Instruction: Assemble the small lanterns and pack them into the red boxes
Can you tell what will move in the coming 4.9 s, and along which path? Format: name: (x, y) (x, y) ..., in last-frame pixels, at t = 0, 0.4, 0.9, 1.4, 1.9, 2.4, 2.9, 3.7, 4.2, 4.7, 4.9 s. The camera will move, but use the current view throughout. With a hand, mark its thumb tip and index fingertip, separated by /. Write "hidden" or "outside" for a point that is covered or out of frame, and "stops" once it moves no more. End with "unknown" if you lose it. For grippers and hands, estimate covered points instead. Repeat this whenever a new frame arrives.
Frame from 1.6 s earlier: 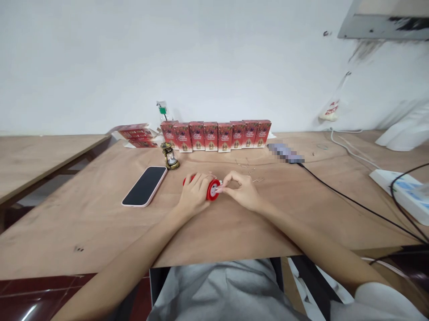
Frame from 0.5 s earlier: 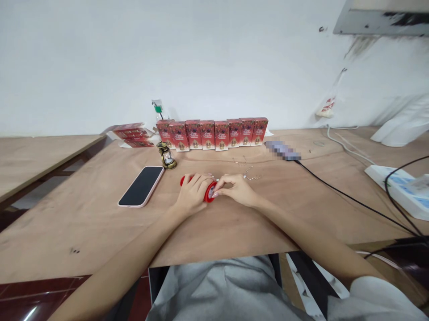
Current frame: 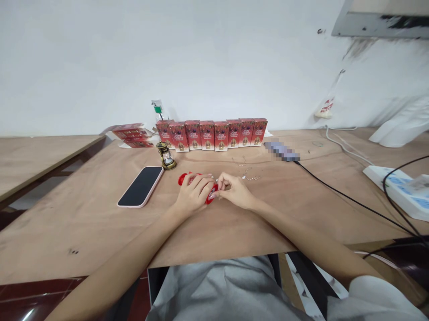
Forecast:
small red lantern: (200, 188) (199, 189) (203, 189) (205, 189) (207, 191) (209, 193) (210, 193) (201, 177) (199, 173) stops
thin wire lantern handle: hidden hidden hidden hidden (232, 171) (229, 169) (229, 169) (226, 170) (223, 174) stops
left hand: (215, 192)/(217, 186) (214, 193)/(217, 187) (212, 192)/(217, 185) (208, 193)/(215, 182) (211, 195)/(217, 185) (210, 198)/(218, 187) (211, 198)/(218, 188) (213, 181)/(202, 164) (197, 168)/(194, 168) stops
right hand: (209, 194)/(221, 190) (212, 193)/(221, 188) (216, 186)/(221, 185) (232, 170)/(240, 162) (232, 172)/(234, 170) (228, 173)/(230, 167) (229, 173)/(231, 171) (236, 163)/(232, 166) (225, 173)/(222, 178) (229, 170)/(227, 174) (228, 169)/(227, 174)

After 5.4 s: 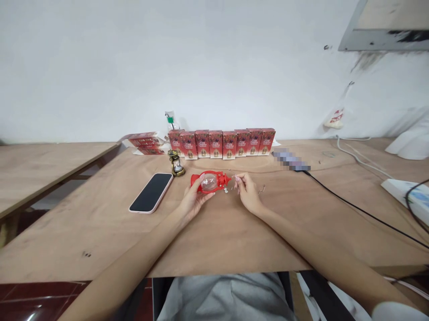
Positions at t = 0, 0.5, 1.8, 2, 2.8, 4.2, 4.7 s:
small red lantern: (210, 182) (209, 181) (211, 184) (210, 185) (217, 181) (246, 167) (243, 170)
left hand: (204, 175)/(208, 176) (205, 175)/(207, 176) (205, 175)/(209, 176) (205, 175)/(210, 177) (217, 182)/(206, 179) (154, 132)/(155, 132) (160, 147)/(161, 138)
right hand: (237, 177)/(236, 182) (238, 176)/(236, 181) (233, 183)/(232, 187) (233, 184)/(231, 186) (242, 171)/(245, 169) (239, 172)/(244, 166) (241, 174)/(249, 163)

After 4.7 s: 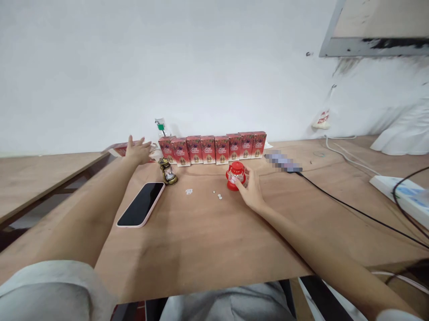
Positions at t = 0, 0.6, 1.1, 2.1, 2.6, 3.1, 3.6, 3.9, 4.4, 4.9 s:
red lantern box with white flaps: (131, 149) hidden (217, 181) (202, 188) (205, 190) (204, 190) (203, 193) (204, 195) (201, 198) (197, 200)
left hand: (152, 156)/(152, 146) (161, 156)/(126, 105) (222, 208)/(228, 191) (218, 199)/(231, 199) (219, 203)/(228, 193) (219, 200)/(224, 191) (220, 203)/(221, 191) (221, 205)/(220, 194) (221, 204)/(216, 184) (219, 203)/(216, 188)
right hand: (235, 179)/(242, 167) (239, 182)/(244, 170) (233, 186)/(231, 168) (230, 197)/(224, 182) (233, 190)/(236, 182) (233, 191)/(231, 190) (227, 193)/(225, 184) (231, 190)/(229, 185) (230, 188)/(227, 181) (225, 197)/(224, 187)

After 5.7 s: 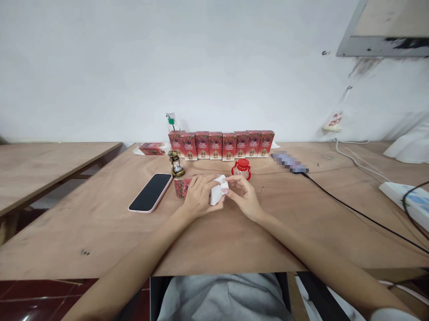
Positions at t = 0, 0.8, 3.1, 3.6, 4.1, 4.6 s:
small red lantern: (241, 169) (241, 169) (225, 157) (230, 161) (230, 160) (226, 167)
red lantern box with white flaps: (204, 187) (205, 186) (226, 188) stops
left hand: (223, 195)/(222, 184) (225, 198)/(225, 190) (231, 200)/(213, 172) (231, 200)/(214, 172) (230, 200)/(213, 171) (229, 199)/(212, 169)
right hand: (225, 191)/(227, 182) (222, 196)/(225, 177) (230, 157)/(237, 129) (231, 167)/(236, 145) (233, 168)/(236, 145) (227, 179)/(227, 160)

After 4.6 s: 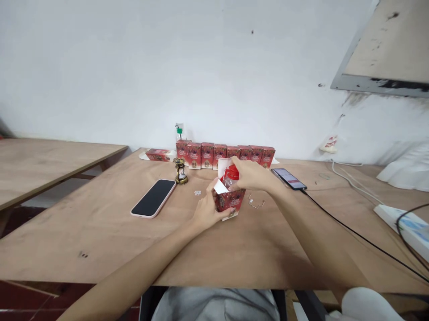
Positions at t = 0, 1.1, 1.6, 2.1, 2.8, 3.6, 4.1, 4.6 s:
red lantern box with white flaps: (229, 199) (229, 199) (227, 197) (227, 197) (287, 147) (265, 158) stops
left hand: (231, 210)/(217, 179) (230, 211)/(227, 185) (231, 209)/(216, 178) (232, 210)/(223, 186) (231, 216)/(230, 196) (232, 217)/(232, 199) (228, 213)/(234, 205) (227, 208)/(233, 210)
right hand: (231, 190)/(231, 171) (231, 184)/(232, 154) (228, 178)/(218, 176) (229, 206)/(221, 182) (288, 152)/(292, 137) (263, 161)/(263, 146) (209, 158)/(200, 140) (179, 165)/(174, 167)

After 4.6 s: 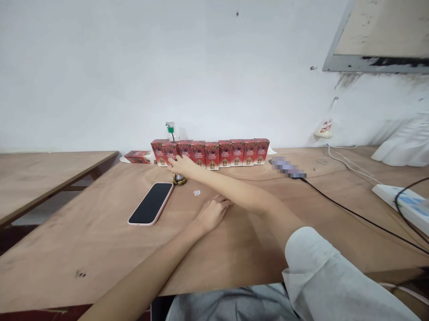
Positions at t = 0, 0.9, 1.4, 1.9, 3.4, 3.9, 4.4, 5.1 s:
small bronze lantern: (178, 174) (247, 173) (236, 184) (234, 186) (234, 187) (231, 190) (229, 195) (229, 195)
small white battery cover: (197, 193) (197, 193) (197, 193) (197, 193) (202, 191) (222, 187) (226, 195) (226, 195)
left hand: (229, 205)/(236, 207) (224, 193)/(221, 199) (229, 201)/(224, 204) (225, 198)/(222, 201) (212, 183)/(213, 183) (222, 188)/(220, 183) (226, 192)/(227, 192) (225, 192)/(227, 192)
right hand: (175, 167)/(170, 169) (235, 183)/(238, 175) (225, 194)/(229, 186) (224, 197)/(228, 186) (225, 198)/(229, 186) (226, 199)/(228, 189) stops

